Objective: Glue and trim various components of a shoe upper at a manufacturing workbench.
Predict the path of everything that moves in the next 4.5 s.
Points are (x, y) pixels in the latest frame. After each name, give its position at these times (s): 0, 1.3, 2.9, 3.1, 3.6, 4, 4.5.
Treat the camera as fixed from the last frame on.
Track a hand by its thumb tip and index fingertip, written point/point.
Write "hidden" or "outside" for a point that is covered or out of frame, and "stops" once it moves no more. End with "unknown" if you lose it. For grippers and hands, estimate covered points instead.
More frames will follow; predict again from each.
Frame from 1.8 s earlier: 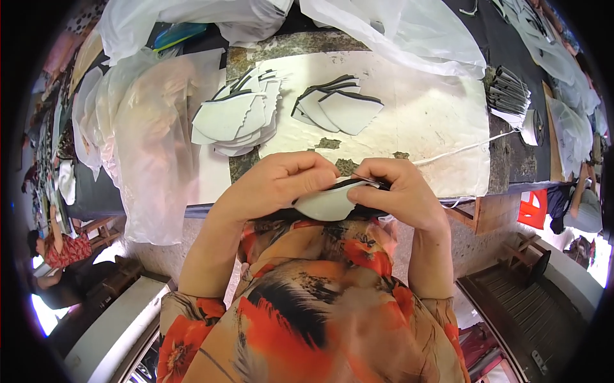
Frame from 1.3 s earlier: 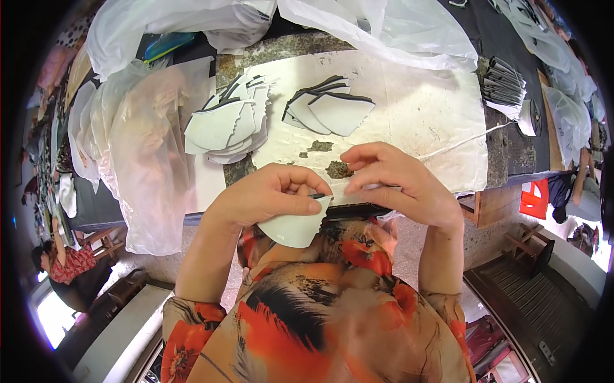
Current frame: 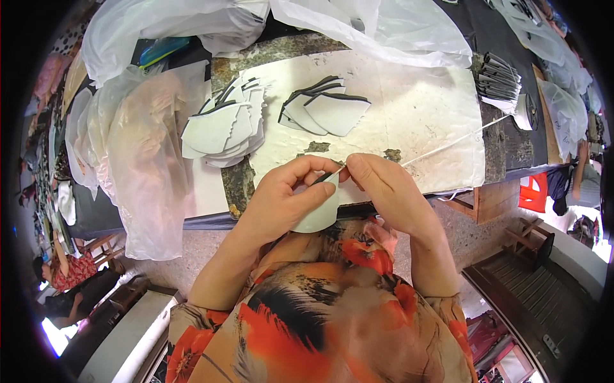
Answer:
grey shoe piece with black edge: (319, 209) (322, 204) (204, 126) stops
grey shoe piece with black edge: (338, 113) (338, 113) (342, 120) (344, 115) (330, 165) (330, 165) (330, 170)
black thread snips: hidden (367, 160) (342, 199) (343, 202) (332, 228) (362, 199) (351, 212)
long thin white tape: (422, 156) (425, 149) (418, 165) (415, 168) (403, 181) (412, 177) (418, 178)
left hand: (331, 189)/(335, 173) (335, 189)/(331, 185) (326, 117)/(332, 99) (327, 119)/(332, 106) (331, 196)/(330, 196) (314, 197)/(313, 197) (315, 211)/(321, 194)
right hand: (354, 159)/(348, 178) (344, 169)/(345, 178) (341, 201)/(324, 186) (344, 204)/(324, 191) (334, 228)/(311, 217) (337, 205)/(337, 192) (322, 226)/(324, 219)

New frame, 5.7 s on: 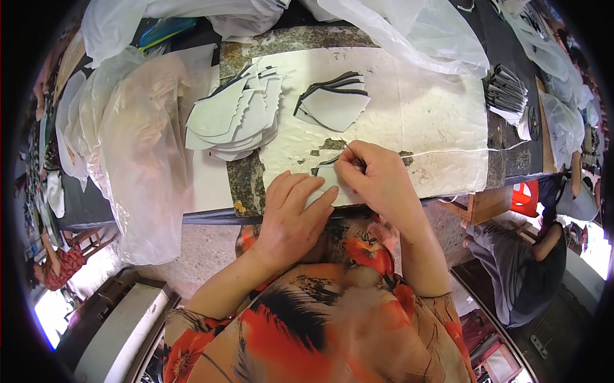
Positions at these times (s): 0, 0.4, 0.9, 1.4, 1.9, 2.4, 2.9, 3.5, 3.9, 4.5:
grey shoe piece with black edge: (333, 184) (333, 184) (338, 186) (340, 183) (343, 181) (348, 175) (349, 173) (351, 171) (352, 173) (345, 173)
black thread snips: (357, 162) (357, 162) (359, 161) (357, 155) (358, 151) (368, 138) (369, 136) (370, 130) (372, 129) (381, 137)
long thin white tape: (427, 152) (427, 152) (428, 150) (430, 149) (433, 147) (440, 144) (442, 144) (444, 141) stops
left hand: (325, 211)/(334, 191) (328, 209)/(332, 191) (331, 209)/(331, 172) (335, 208)/(331, 171) (338, 203)/(334, 166) (337, 198)/(340, 163) (339, 197)/(346, 158) (339, 192)/(351, 152) (338, 192)/(352, 150) (334, 196)/(336, 155)
right hand: (342, 163)/(349, 163) (341, 163)/(348, 163) (344, 164)/(351, 159) (349, 160)/(356, 155) (351, 157)/(358, 148) (359, 147)/(368, 139) (360, 144)/(369, 137) (360, 140)/(370, 134) (362, 138)/(371, 136) (370, 145)/(377, 138)

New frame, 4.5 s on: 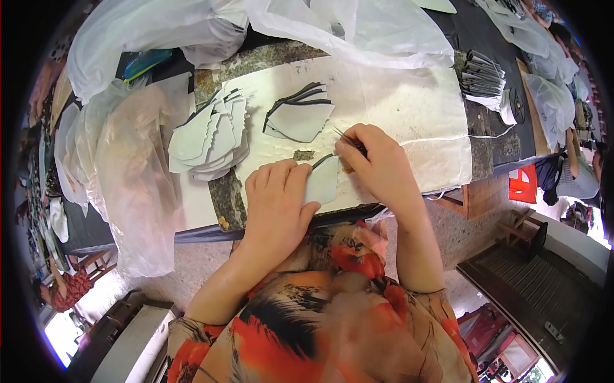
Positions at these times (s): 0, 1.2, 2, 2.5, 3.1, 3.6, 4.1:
grey shoe piece with black edge: (321, 182) (314, 211) (295, 218) (298, 217) (306, 212) (309, 210) (301, 212)
black thread snips: (352, 143) (357, 174) (339, 183) (331, 186) (338, 184) hidden hidden
long thin white tape: (420, 140) (418, 156) (409, 157) (403, 163) (404, 165) (405, 163) (409, 159)
left hand: (312, 205)/(309, 165) (312, 210)/(323, 197) (310, 197)/(310, 200) (309, 196)/(312, 194) (310, 187)/(316, 183) (313, 183)/(317, 179) (305, 183)/(309, 179)
right hand: (341, 151)/(350, 144) (336, 188)/(337, 188) (345, 190)/(331, 170) (333, 193)/(326, 182) (330, 187)/(325, 190) (332, 169)/(326, 194) (344, 162)/(335, 196)

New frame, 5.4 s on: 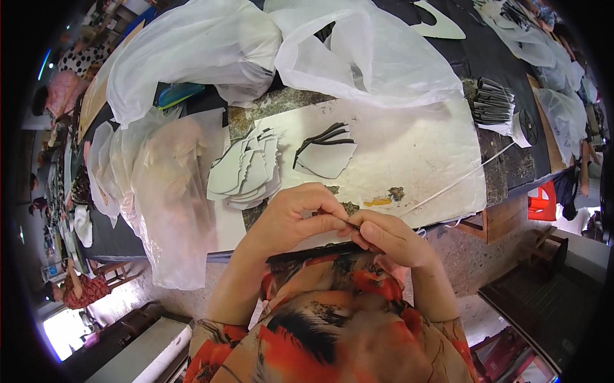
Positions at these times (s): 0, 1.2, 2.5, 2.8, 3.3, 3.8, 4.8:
grey shoe piece with black edge: (326, 159) (333, 166) (348, 220) (342, 227) (343, 227) (342, 228) (349, 227)
black thread snips: (357, 227) (371, 228) (366, 245) (360, 209) (360, 209) (353, 209) (361, 208)
long thin white tape: (425, 201) (418, 192) (418, 207) (409, 183) (409, 184) (406, 186) (411, 180)
left hand: (338, 224)/(344, 208) (330, 172)/(322, 161) (325, 239)/(330, 224) (332, 243)/(338, 226) (333, 241)/(338, 225) (333, 239)/(338, 224) (336, 237)/(343, 214)
right hand: (354, 229)/(345, 229) (365, 232)/(357, 221) (342, 240)/(345, 238) (349, 212)/(354, 214) (351, 213)/(356, 213) (346, 213)/(355, 212) (357, 212)/(367, 209)

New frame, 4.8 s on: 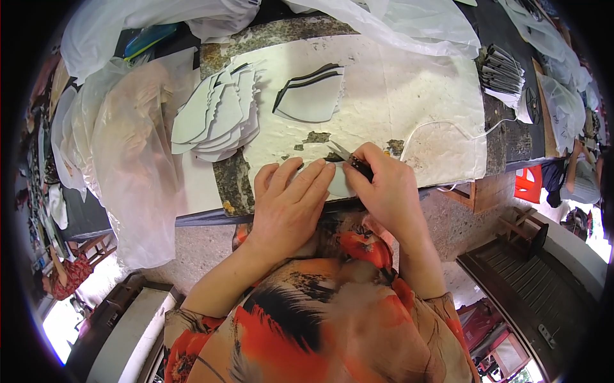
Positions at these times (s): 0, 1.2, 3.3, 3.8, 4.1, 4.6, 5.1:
grey shoe piece with black edge: (339, 182) (342, 180) (359, 176) (352, 182) (335, 191) (291, 222) (289, 216)
black thread snips: (353, 161) (360, 160) (379, 146) (387, 154) (378, 173) (351, 201) (341, 176)
long thin white tape: (413, 134) (415, 132) (440, 125) (438, 133) (434, 147) (428, 154) (422, 148)
left hand: (322, 193)/(332, 167) (321, 193)/(330, 166) (332, 189)/(350, 153) (340, 199)/(335, 163) (336, 204)/(324, 170) (318, 198)/(313, 196) (305, 187)/(306, 181)
right hand: (348, 165)/(359, 162) (354, 166)/(363, 162) (373, 150)/(385, 147) (375, 158)/(380, 156) (359, 184)/(365, 177) (360, 201)/(344, 187) (353, 181)/(344, 166)

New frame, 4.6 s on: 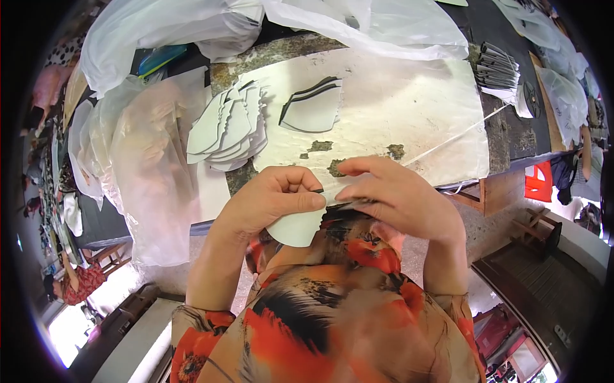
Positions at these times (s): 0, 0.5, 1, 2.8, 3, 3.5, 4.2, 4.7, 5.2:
grey shoe piece with black edge: (297, 224) (296, 219) (297, 213) (315, 208) (308, 204) (217, 158) (206, 130) stops
grey shoe piece with black edge: (312, 111) (312, 111) (312, 111) (312, 111) (312, 111) (312, 111) (312, 111) (312, 111) (326, 113)
black thread snips: (353, 203) (343, 180) (345, 178) (333, 164) (340, 147) (358, 145) (333, 210) (376, 182) (323, 254)
long thin white tape: (424, 154) (418, 149) (423, 152) (411, 154) (411, 146) (424, 137) (414, 146) (421, 155) (390, 188)
left hand: (322, 202)/(318, 200) (310, 192)/(312, 187) (311, 187)/(320, 171) (321, 177)/(320, 174) (315, 175)/(315, 174) (226, 133)/(223, 127) (318, 168)/(321, 169) (319, 119)/(309, 98) (317, 119)/(314, 96)
right hand: (362, 203)/(346, 190) (354, 185)/(346, 171) (353, 186)/(350, 177) (343, 160)/(336, 191) (340, 154)/(336, 178) (340, 151)/(331, 156) (328, 205)/(316, 200) (347, 186)/(347, 182) (319, 270)/(299, 258)

